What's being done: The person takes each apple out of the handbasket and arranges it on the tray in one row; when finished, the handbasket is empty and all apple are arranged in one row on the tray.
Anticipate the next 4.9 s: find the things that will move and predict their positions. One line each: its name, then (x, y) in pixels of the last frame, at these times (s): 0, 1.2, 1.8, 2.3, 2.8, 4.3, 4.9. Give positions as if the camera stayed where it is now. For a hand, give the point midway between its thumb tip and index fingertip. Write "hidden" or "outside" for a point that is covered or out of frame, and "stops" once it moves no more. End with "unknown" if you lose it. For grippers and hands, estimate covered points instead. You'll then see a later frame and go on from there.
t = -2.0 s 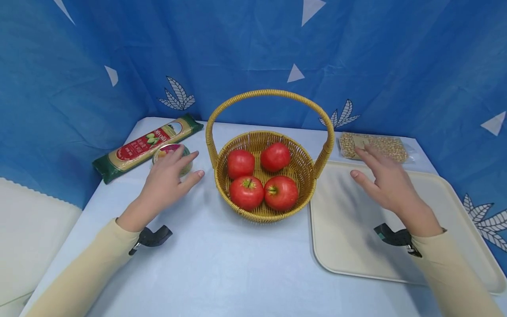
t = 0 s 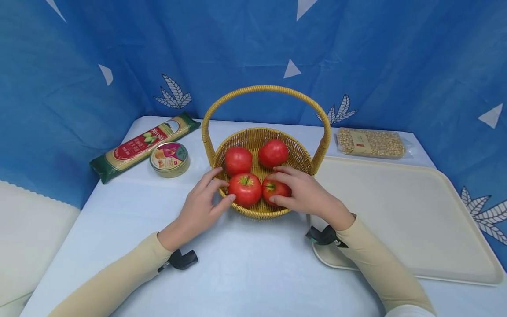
red apple: (276, 191) (277, 190) (278, 189) (284, 185) (318, 182) (335, 164) (332, 168)
right hand: (268, 192) (267, 196) (268, 195) (276, 191) (318, 183) (336, 157) (331, 160)

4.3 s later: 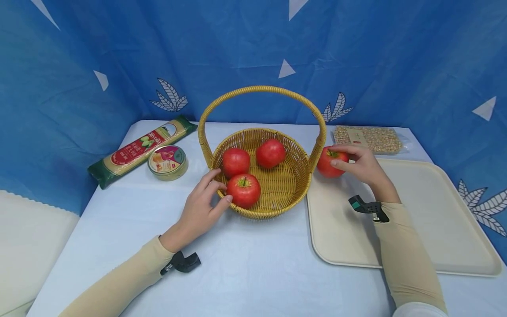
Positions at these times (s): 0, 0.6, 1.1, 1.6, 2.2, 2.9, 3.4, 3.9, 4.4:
right hand: (333, 155) (328, 158) (327, 159) (329, 160) (329, 163) (336, 154) (345, 148) (347, 153) (330, 164)

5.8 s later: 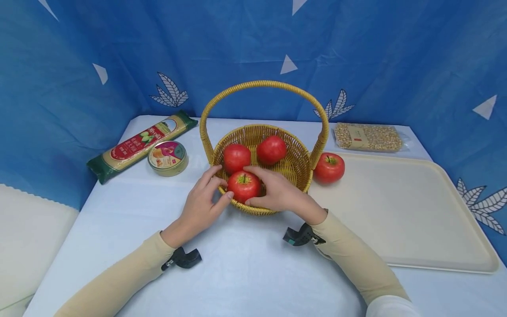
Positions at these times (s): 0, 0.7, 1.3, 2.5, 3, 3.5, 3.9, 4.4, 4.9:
red apple: (244, 187) (248, 188) (253, 189) (252, 188) (270, 178) (308, 179) (348, 176) (370, 168) (367, 169)
right hand: (243, 186) (245, 190) (248, 191) (244, 192) (263, 180) (305, 183) (348, 177) (375, 164) (371, 163)

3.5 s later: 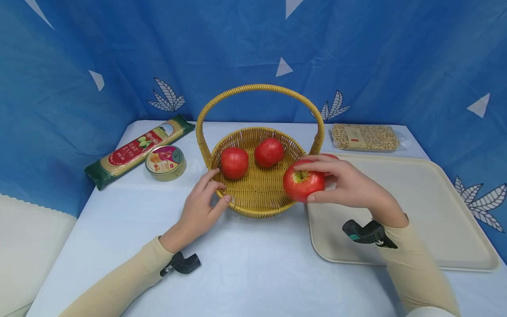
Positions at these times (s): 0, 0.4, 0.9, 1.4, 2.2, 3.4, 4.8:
red apple: (305, 180) (345, 177) (367, 169) (365, 169) stops
right hand: (302, 185) (345, 178) (372, 164) (368, 163) (366, 166) (372, 164) (302, 171)

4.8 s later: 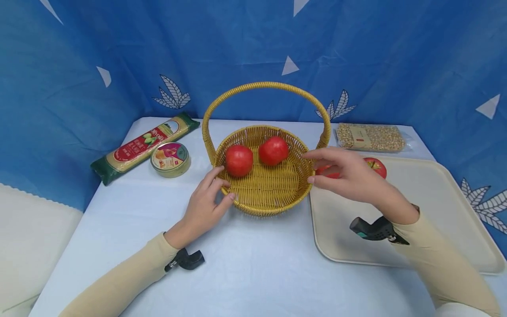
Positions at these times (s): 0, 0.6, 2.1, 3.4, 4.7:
red apple: (273, 151) (273, 151) (272, 154) (273, 158) (399, 165)
right hand: (308, 170) (271, 140) (261, 152) (267, 160) (403, 168)

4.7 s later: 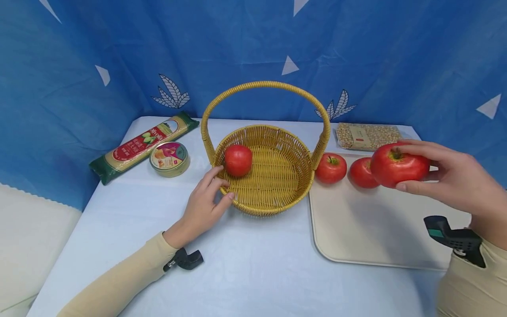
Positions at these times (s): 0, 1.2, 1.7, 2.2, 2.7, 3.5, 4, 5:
red apple: (398, 166) (411, 173) (405, 175) stops
right hand: (402, 168) (415, 168) (404, 172) (403, 175) (408, 174) (408, 171) (408, 169) (431, 157)

